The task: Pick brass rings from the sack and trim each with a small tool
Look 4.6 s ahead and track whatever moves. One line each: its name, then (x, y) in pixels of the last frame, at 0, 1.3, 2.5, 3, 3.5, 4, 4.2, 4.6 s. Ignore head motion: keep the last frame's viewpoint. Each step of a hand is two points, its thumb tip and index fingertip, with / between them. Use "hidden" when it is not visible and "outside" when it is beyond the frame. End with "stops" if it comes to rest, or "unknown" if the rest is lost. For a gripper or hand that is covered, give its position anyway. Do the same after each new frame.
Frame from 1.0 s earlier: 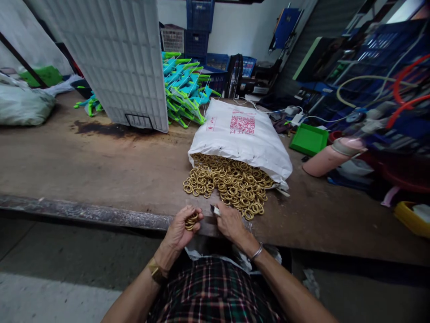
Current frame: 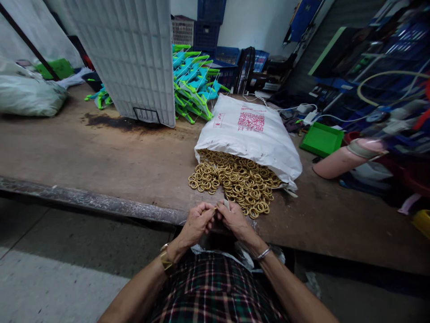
small trimming knife with white handle: hidden (218, 211) (215, 213) (216, 204) (212, 189) (220, 194) (231, 201) (233, 208)
left hand: (216, 209)/(216, 214) (215, 207)/(209, 215) (212, 212)/(209, 220) (212, 215)/(215, 223) (196, 203)/(196, 214) (200, 202)/(197, 206) (209, 204)/(208, 201) (221, 208)/(221, 210)

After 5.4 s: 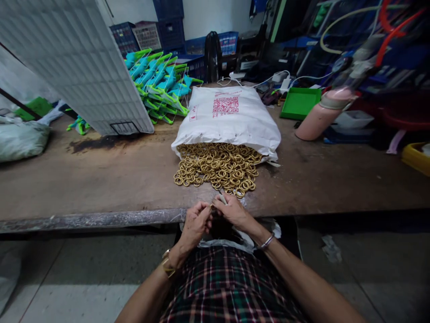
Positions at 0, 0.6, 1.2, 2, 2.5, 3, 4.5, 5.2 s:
small trimming knife with white handle: (222, 199) (221, 198) (213, 207) (198, 183) (204, 181) (213, 190) (208, 205) (198, 189)
handful of brass rings: hidden (204, 224) (197, 224) (187, 225) (184, 218) hidden hidden (185, 225)
brass ring: hidden hidden hidden hidden hidden (198, 194) (200, 204) hidden
left hand: (212, 205)/(213, 211) (209, 205)/(210, 211) (208, 203)/(207, 209) (190, 205)/(192, 211) (188, 204)/(188, 206) (195, 195)/(199, 196) (201, 203)/(202, 209) (188, 206)/(192, 213)
right hand: (213, 201)/(217, 207) (212, 200)/(214, 207) (219, 213)/(212, 210) (202, 186)/(201, 180) (204, 182)/(201, 183) (200, 191)/(199, 190) (212, 210)/(206, 207) (202, 190)/(200, 186)

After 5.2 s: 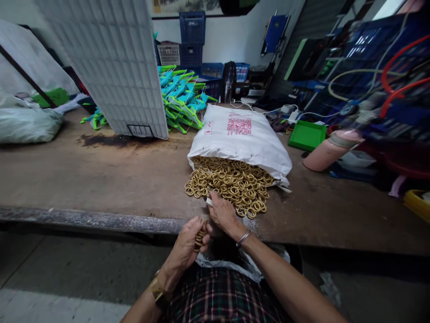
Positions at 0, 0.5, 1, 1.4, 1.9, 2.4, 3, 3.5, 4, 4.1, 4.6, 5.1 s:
small trimming knife with white handle: (208, 202) (208, 198) (233, 204) (231, 210) (224, 219) (233, 213) (232, 217) (226, 225) (224, 223) (222, 223) (209, 202) (206, 199)
handful of brass rings: (199, 240) (195, 233) (200, 217) (202, 222) (205, 229) (213, 234) hidden hidden hidden hidden (210, 259) hidden
brass ring: hidden hidden (218, 209) (218, 218) (215, 215) (221, 217) (221, 221) (223, 222) (222, 222) (221, 222) hidden hidden
left hand: (204, 219)/(206, 227) (202, 219)/(202, 217) (212, 210)/(211, 211) (216, 213)/(214, 220) (213, 213)/(213, 217) (218, 215)/(218, 214) (222, 219)/(221, 226) (223, 219)/(222, 226) (222, 220)/(220, 228) (221, 222)/(220, 230) (217, 243)/(217, 246) (221, 245)/(220, 243)
right hand: (213, 204)/(211, 199) (215, 202)/(211, 199) (221, 206)/(225, 210) (220, 215)/(223, 219) (218, 218)/(214, 218) (224, 211)/(226, 221) (221, 216)/(225, 225) (228, 228)/(224, 230) (229, 231)/(221, 225) (229, 229)/(222, 224) (210, 204)/(211, 201) (210, 202)/(210, 200)

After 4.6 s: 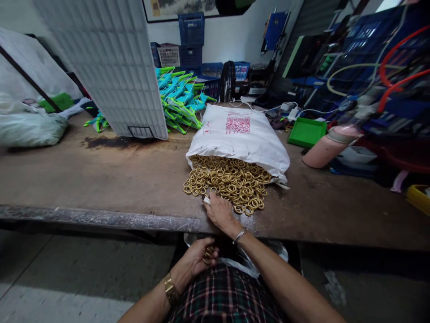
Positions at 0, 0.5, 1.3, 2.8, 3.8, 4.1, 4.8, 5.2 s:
small trimming knife with white handle: (207, 200) (205, 197) (199, 199) (235, 213) (235, 226) (243, 219) (244, 208) (247, 208)
brass ring: hidden hidden hidden (225, 217) (232, 222) (234, 227) (210, 228) hidden
left hand: (215, 240)/(215, 243) (219, 242)/(218, 240) (213, 238)/(213, 245) (227, 217)/(225, 224) (233, 223)/(230, 232) (234, 227)/(235, 238) (212, 217)/(212, 221) (222, 215)/(222, 213)
right hand: (208, 202)/(210, 199) (208, 200)/(209, 198) (199, 202)/(200, 198) (228, 213)/(227, 220) (236, 231)/(230, 231) (245, 221)/(240, 218) (244, 208)/(244, 205) (239, 207)/(239, 209)

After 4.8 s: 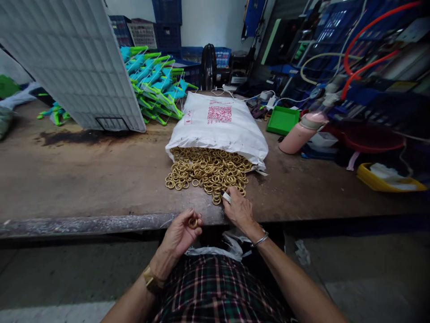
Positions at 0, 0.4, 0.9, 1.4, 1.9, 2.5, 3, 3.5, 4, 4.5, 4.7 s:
small trimming knife with white handle: (226, 197) (229, 197) (220, 203) (219, 205) (220, 207) (213, 216) (221, 202) (221, 198) (217, 201) (223, 199) (220, 201)
left hand: (194, 211)/(195, 215) (204, 207)/(204, 205) (207, 211)/(212, 209) (210, 211)/(211, 214) (207, 209)/(208, 217) (209, 213)/(207, 220) (199, 209)/(200, 214) (195, 207)/(195, 210) (208, 199)/(208, 206) (216, 204)/(213, 209) (212, 204)/(213, 211)
right hand: (227, 197)/(227, 195) (221, 197)/(222, 199) (210, 206)/(212, 209) (210, 205)/(214, 212) (214, 207)/(212, 212) (217, 219)/(211, 216) (219, 202)/(222, 201) (223, 199)/(222, 197) (213, 202)/(210, 202) (214, 198)/(213, 206) (213, 198)/(212, 206)

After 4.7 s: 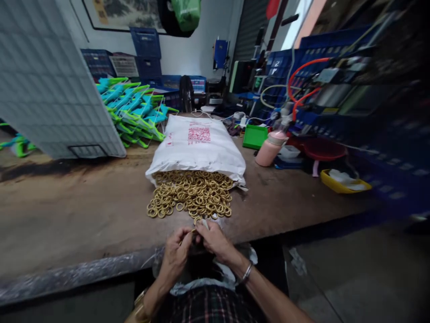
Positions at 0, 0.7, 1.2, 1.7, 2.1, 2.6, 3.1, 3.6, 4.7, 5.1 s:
small trimming knife with white handle: (205, 224) (203, 231) (195, 239) (196, 241) (198, 227) (200, 220) (198, 229) stops
brass ring: (193, 231) (185, 236) (184, 238) (183, 241) (181, 245) hidden hidden hidden hidden hidden
brass ring: hidden hidden (195, 222) (195, 222) (192, 225) (189, 229) (185, 234) (186, 237) hidden hidden
left hand: (197, 231)/(198, 238) (187, 235)/(188, 241) (187, 236)/(188, 243) (188, 238)/(187, 247) (185, 246)/(187, 257) (178, 241)/(179, 239) (185, 236)/(187, 243) (185, 236)/(187, 245) (176, 241)/(181, 248) (174, 239)/(176, 243)
right hand: (198, 223)/(198, 232) (196, 229)/(196, 237) (198, 243)/(193, 244) (199, 245)/(192, 243) (201, 230)/(197, 225) (198, 222)/(200, 218) (187, 230)/(191, 235) (191, 229)/(191, 239) (200, 227)/(200, 223) (203, 227)/(200, 226)

